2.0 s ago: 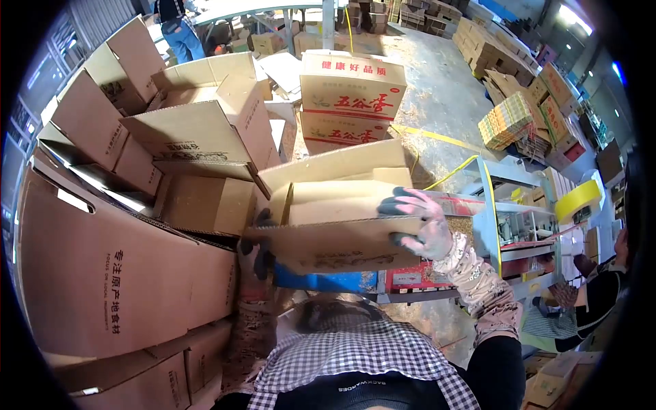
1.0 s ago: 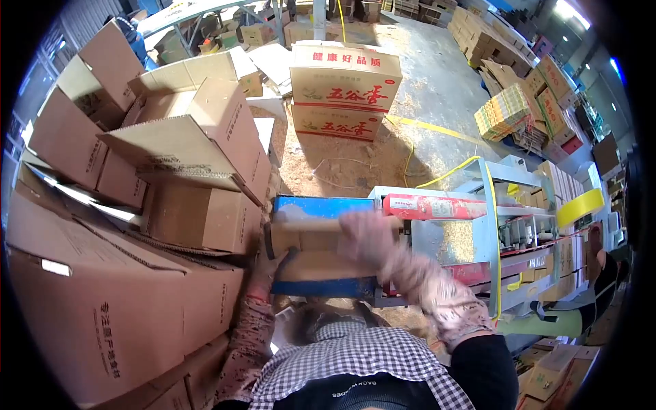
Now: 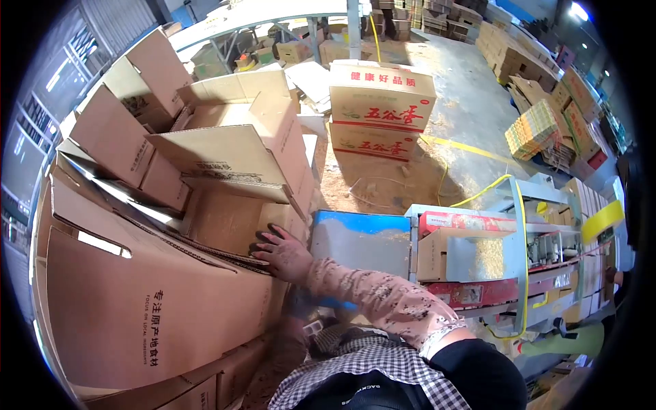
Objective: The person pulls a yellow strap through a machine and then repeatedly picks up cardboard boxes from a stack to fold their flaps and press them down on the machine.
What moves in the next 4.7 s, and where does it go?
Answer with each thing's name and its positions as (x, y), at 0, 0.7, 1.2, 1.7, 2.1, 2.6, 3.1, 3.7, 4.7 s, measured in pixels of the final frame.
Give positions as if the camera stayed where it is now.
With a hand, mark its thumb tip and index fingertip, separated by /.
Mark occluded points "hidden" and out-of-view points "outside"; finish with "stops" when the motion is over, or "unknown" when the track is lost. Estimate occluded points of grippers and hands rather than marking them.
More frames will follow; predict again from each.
brown cardboard box: (241, 223) (376, 255) (366, 252) (422, 247) hidden hidden hidden hidden hidden
brown cardboard box: (238, 138) (238, 138) (238, 138) (238, 138) (231, 144) (394, 204) (366, 249) (409, 254) (440, 249)
left hand: (308, 279)/(315, 269) (322, 288)/(316, 265) (329, 256)/(314, 237) (400, 256)/(396, 242) (312, 214)/(307, 202) (292, 216)/(297, 186) (326, 263)/(312, 242) (381, 245)/(370, 229) (375, 275)/(375, 257)
right hand: (266, 269)/(255, 254) (416, 307)/(419, 276) (387, 221)/(395, 194) (396, 267)/(404, 228) (243, 170)/(250, 146) (464, 226)/(474, 199) (401, 267)/(396, 243) (404, 276)/(412, 245) (274, 200)/(275, 187)

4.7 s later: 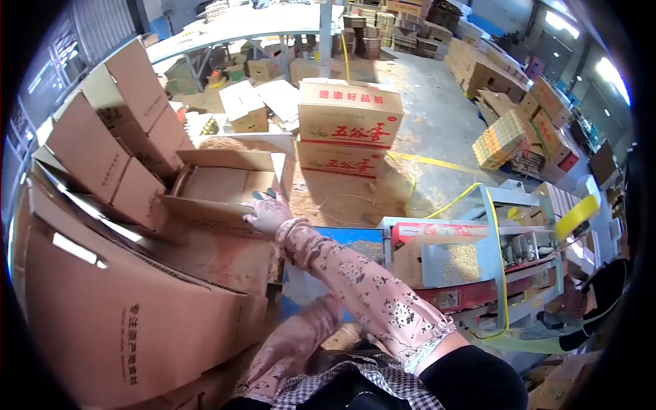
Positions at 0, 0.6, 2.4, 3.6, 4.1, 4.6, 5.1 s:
brown cardboard box: (226, 190) (359, 263) hidden hidden hidden hidden hidden
brown cardboard box: (113, 313) (113, 313) (92, 289) (108, 170) (363, 163) (366, 256) (352, 244)
brown cardboard box: (222, 325) (222, 325) (228, 329) (196, 244) (192, 198) stops
left hand: (348, 290)/(347, 272) (305, 290)/(297, 256) (269, 340)/(263, 330) (270, 261)/(278, 258) (226, 227)/(246, 210) (308, 290)/(308, 276) (308, 252)/(286, 232)
right hand: (244, 218)/(244, 205) (415, 280)/(405, 272) outside/(102, 361) (101, 238)/(96, 191) (450, 198)/(460, 129) (407, 279)/(396, 265) (364, 224)/(365, 198)

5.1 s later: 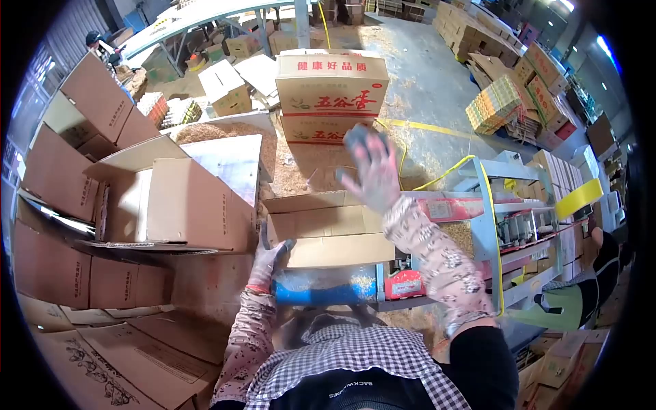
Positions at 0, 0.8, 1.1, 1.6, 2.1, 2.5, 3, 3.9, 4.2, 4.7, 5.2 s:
brown cardboard box: (330, 234) (392, 239) hidden hidden hidden hidden hidden hidden hidden hidden hidden
brown cardboard box: (164, 203) (164, 203) (173, 192) (323, 243) (322, 245) (348, 249) (400, 245) hidden hidden hidden hidden
brown cardboard box: hidden hidden hidden (195, 224) (195, 224) (195, 224) (188, 221) (334, 241) (340, 255) (389, 232) hidden
left hand: (288, 241)/(265, 221) (292, 234)/(304, 223) (244, 247)/(249, 239) (274, 271)/(276, 261) (279, 252)/(262, 237) (305, 244)/(302, 233) (259, 280)/(257, 274) (302, 254)/(268, 234) (300, 257)/(275, 234) (353, 235)/(345, 219) (146, 245)/(149, 243)
right hand: (341, 212)/(341, 182) (185, 271)/(167, 209) (204, 252)/(191, 226) (386, 263)/(378, 246) (342, 247)/(340, 220) (354, 277)/(358, 243) (218, 266)/(209, 242) (361, 244)/(359, 218) (348, 280)/(350, 249) (367, 271)/(369, 243) (249, 204)/(240, 188)

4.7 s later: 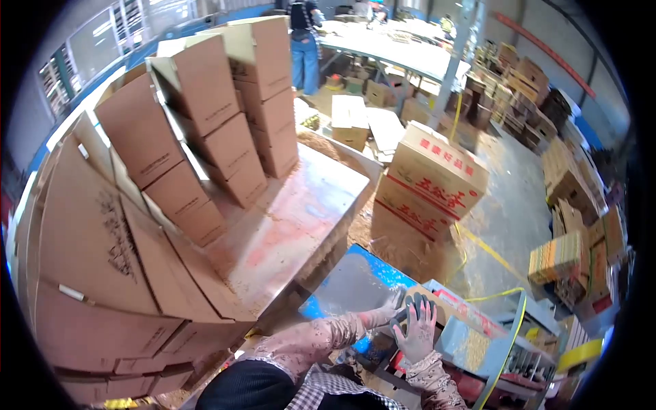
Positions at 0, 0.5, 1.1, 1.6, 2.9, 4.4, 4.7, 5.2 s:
brown cardboard box: (256, 56) (256, 56) (260, 72) (294, 97) (484, 212) (441, 320) hidden hidden
brown cardboard box: (197, 84) (197, 84) (184, 91) (175, 127) (243, 135) (243, 135) (243, 135) (228, 138)
brown cardboard box: (272, 113) (272, 113) (269, 121) (309, 167) (350, 152) stops
brown cardboard box: (281, 152) (281, 152) (277, 163) (312, 203) hidden (353, 223) stops
brown cardboard box: (226, 147) (226, 147) (224, 166) (242, 215) (292, 241) stops
brown cardboard box: (246, 184) (246, 181) (249, 186) (274, 224) hidden hidden hidden (307, 258)
left hand: (398, 297)/(399, 282) (223, 192)/(226, 193) (220, 182)/(226, 180) (238, 216)/(244, 214) (340, 190)/(356, 175) (421, 300)/(423, 286) (349, 260)/(353, 246) (152, 232)/(134, 175)
right hand: (395, 327)/(412, 306) (341, 222)/(341, 207) (302, 121)/(299, 126) (332, 159)/(325, 167) (565, 247)/(568, 235) (367, 290)/(394, 248) (160, 191)/(205, 74) (219, 136)/(234, 57)

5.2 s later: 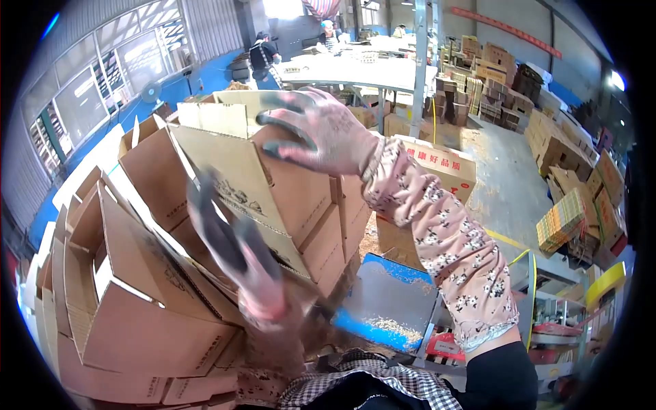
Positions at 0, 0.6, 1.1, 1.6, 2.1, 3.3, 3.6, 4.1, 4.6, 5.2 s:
brown cardboard box: (256, 169) (277, 179) (252, 163) (440, 236) (402, 288) (472, 291) hidden hidden hidden hidden
brown cardboard box: (352, 195) (352, 195) (352, 195) (352, 195) (352, 195) (320, 152) (392, 177) (424, 252) (426, 257) (452, 271)
left hand: (243, 217)/(223, 182) (290, 98)/(281, 118) (339, 276)/(345, 275) (315, 223)/(330, 201) (358, 301)/(361, 292) (350, 261)/(347, 253) (339, 259)/(339, 250) (372, 266)/(375, 253) (386, 274)/(370, 249) (423, 283)/(419, 270)
right hand: (272, 157)/(270, 106) (253, 204)/(260, 154) (245, 181)/(249, 163) (522, 270)/(540, 240) (432, 323)/(435, 308) (327, 193)/(335, 174) (433, 212)/(447, 192) (447, 302)/(447, 282) (437, 274)/(445, 257) (427, 292)/(441, 272)

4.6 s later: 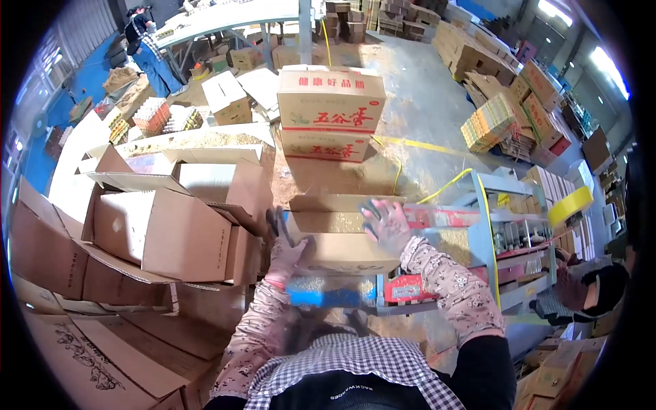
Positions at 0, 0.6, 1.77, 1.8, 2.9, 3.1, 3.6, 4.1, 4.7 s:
brown cardboard box: (343, 234) (386, 240) hidden hidden hidden hidden hidden hidden hidden
brown cardboard box: (220, 187) (220, 187) (333, 241) (331, 244) (344, 247) (375, 245) (400, 255) hidden hidden
brown cardboard box: (159, 231) (159, 231) (159, 231) (159, 231) (159, 231) (159, 231) (152, 220) (343, 220) (324, 248)
left hand: (306, 241)/(277, 216) (354, 236)/(344, 222) (266, 266)/(272, 260) (266, 269)/(273, 263) (288, 237)/(284, 227) (336, 236)/(324, 221) (267, 268)/(266, 254) (245, 233)/(248, 206) (280, 284)/(280, 274)
right hand: (367, 228)/(371, 205) (361, 255)/(371, 226) (374, 252)/(369, 235) (373, 249)/(369, 235) (350, 273)/(354, 241) (366, 272)/(378, 244) (157, 283)/(149, 266) (410, 254)/(414, 224) (387, 285)/(382, 262)

